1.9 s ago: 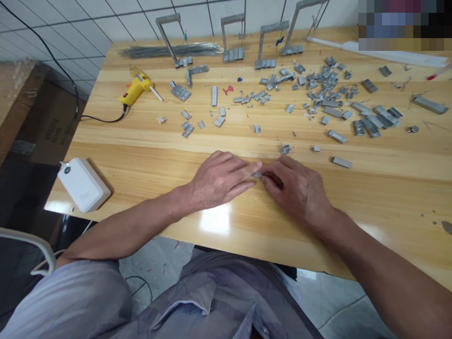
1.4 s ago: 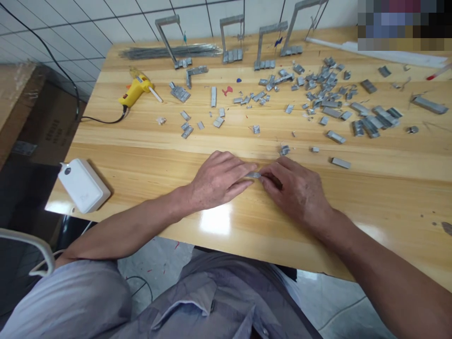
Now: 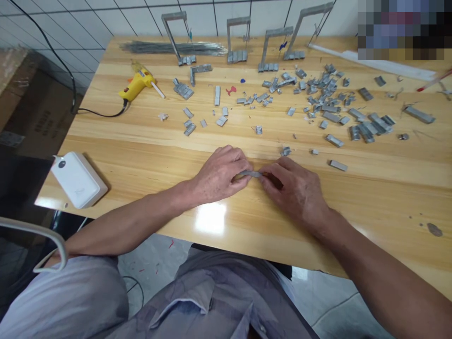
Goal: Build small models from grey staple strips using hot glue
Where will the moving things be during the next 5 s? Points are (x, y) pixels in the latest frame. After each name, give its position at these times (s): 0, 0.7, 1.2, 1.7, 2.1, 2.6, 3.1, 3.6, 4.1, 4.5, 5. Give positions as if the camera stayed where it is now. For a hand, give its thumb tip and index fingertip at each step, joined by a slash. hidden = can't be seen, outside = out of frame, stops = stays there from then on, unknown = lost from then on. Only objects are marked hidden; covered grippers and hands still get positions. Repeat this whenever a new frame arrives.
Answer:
long grey staple strip: (249, 174) (249, 175) (250, 174) (249, 172) (257, 174) (250, 169) (249, 168) (253, 171) (253, 171) (252, 174) (255, 166)
left hand: (248, 174)/(249, 173) (248, 175)/(249, 173) (249, 175)/(249, 174) (256, 174)/(255, 171) (259, 174)/(256, 174) (254, 178)/(260, 163) (255, 174)/(256, 169) (256, 179)/(259, 172) (255, 176)/(258, 174) (255, 179)/(259, 175) (257, 174)/(250, 172)
right hand: (264, 175)/(261, 174) (264, 177)/(261, 175) (264, 176)/(261, 177) (265, 175)/(264, 170) (267, 175)/(256, 170) (272, 168)/(270, 171) (267, 174)/(264, 165) (266, 175)/(266, 173) (265, 177)/(265, 169) (265, 176)/(265, 175) (270, 172)/(276, 168)

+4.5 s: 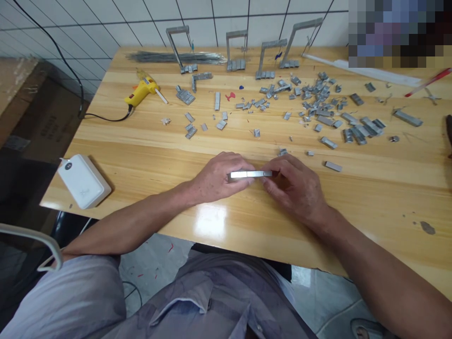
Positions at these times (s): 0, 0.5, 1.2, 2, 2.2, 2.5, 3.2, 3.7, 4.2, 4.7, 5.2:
long grey staple strip: (251, 174) (253, 167) (242, 158) (247, 171) (249, 171) (249, 172) (245, 168) (248, 166) (250, 163) (252, 168) (248, 168)
left hand: (254, 180)/(257, 175) (255, 174)/(248, 172) (246, 167)/(240, 170) (256, 183)/(249, 185) (258, 182)/(245, 186) (253, 180)/(238, 187) (257, 177)/(248, 182) (263, 183)/(252, 182) (257, 172)/(260, 160) (259, 181)/(259, 172) (258, 180)/(258, 174)
right hand: (263, 177)/(262, 175) (267, 173)/(273, 169) (267, 172)/(268, 177) (266, 173)/(263, 167) (261, 179)/(259, 169) (257, 181)/(254, 174) (256, 183)/(258, 171) (260, 179)/(256, 178) (258, 183)/(267, 179) (259, 180)/(261, 180) (259, 185)/(253, 176)

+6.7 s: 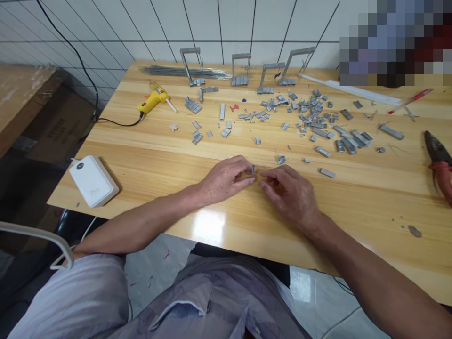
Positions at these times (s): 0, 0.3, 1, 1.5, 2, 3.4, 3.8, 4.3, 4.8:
long grey staple strip: (253, 169) (259, 172) (268, 173) (273, 169) (261, 174) (252, 166) (244, 171) (246, 178) (263, 180)
left hand: (253, 178)/(253, 176) (254, 178)/(254, 178) (257, 180)/(257, 179) (257, 179)/(257, 176) (259, 179)/(255, 179) (253, 177)/(252, 172) (259, 179)/(259, 172) (261, 187)/(263, 180) (257, 184)/(263, 176)
right hand: (263, 181)/(260, 177) (263, 182)/(259, 171) (266, 177)/(267, 173) (273, 173)/(274, 167) (264, 181)/(263, 172) (268, 181)/(264, 173) (267, 181)/(265, 174) (262, 182)/(262, 177) (274, 176)/(270, 178)

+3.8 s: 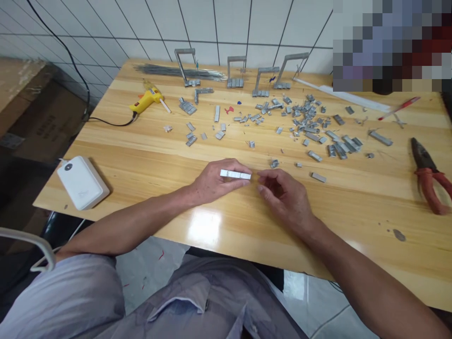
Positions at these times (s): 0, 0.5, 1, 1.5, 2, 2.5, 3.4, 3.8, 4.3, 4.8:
long grey staple strip: (236, 175) (238, 182) (254, 184) (255, 184) (256, 190) (237, 170) (234, 168) stops
left hand: (251, 183)/(251, 176) (253, 192)/(255, 184) (248, 189)/(255, 180) (249, 190)/(255, 186) (256, 197)/(256, 192) (238, 171)/(237, 173) (238, 168)/(235, 169) stops
right hand: (259, 186)/(257, 178) (254, 187)/(254, 181) (265, 181)/(261, 183) (267, 183)/(263, 181) (257, 194)/(255, 186) (256, 189)/(255, 176) (259, 189)/(256, 182) (257, 190)/(253, 186) (253, 194)/(249, 189) (354, 144)/(353, 141)

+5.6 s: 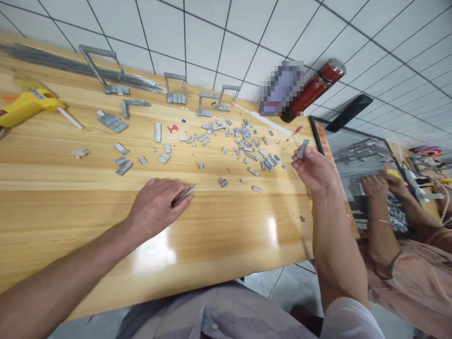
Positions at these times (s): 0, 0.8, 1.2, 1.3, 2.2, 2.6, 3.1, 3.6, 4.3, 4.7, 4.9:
thick grey staple strip: (302, 150) (244, 183) (208, 200) (205, 202) (205, 209) stops
left hand: (190, 194)/(188, 195) (190, 193)/(190, 191) (198, 213)/(196, 196) (198, 210)/(196, 200) (198, 213)/(197, 206) (183, 187)/(176, 193) (182, 184)/(181, 188) (182, 183)/(175, 188) (142, 164)/(137, 154) (56, 124)/(55, 121) (32, 111)/(7, 98)
right hand: (301, 148)/(295, 154) (246, 181)/(239, 180) (208, 203)/(212, 195) (204, 206)/(208, 199) (211, 209)/(208, 208) stops

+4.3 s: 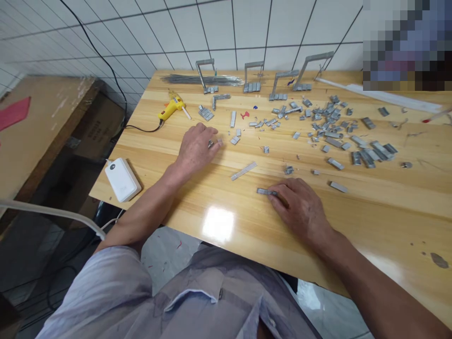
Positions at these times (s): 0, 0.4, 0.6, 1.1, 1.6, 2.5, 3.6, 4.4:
yellow hot glue gun: (172, 107) (172, 107) (171, 106) (174, 101) (227, 156) (237, 197) stops
left hand: (219, 144)/(217, 136) (181, 115)/(181, 114) (173, 110)/(166, 104) (176, 110)/(165, 101) (215, 164)/(214, 154) (224, 201)/(232, 194) (225, 202)/(231, 193) (227, 203)/(236, 192)

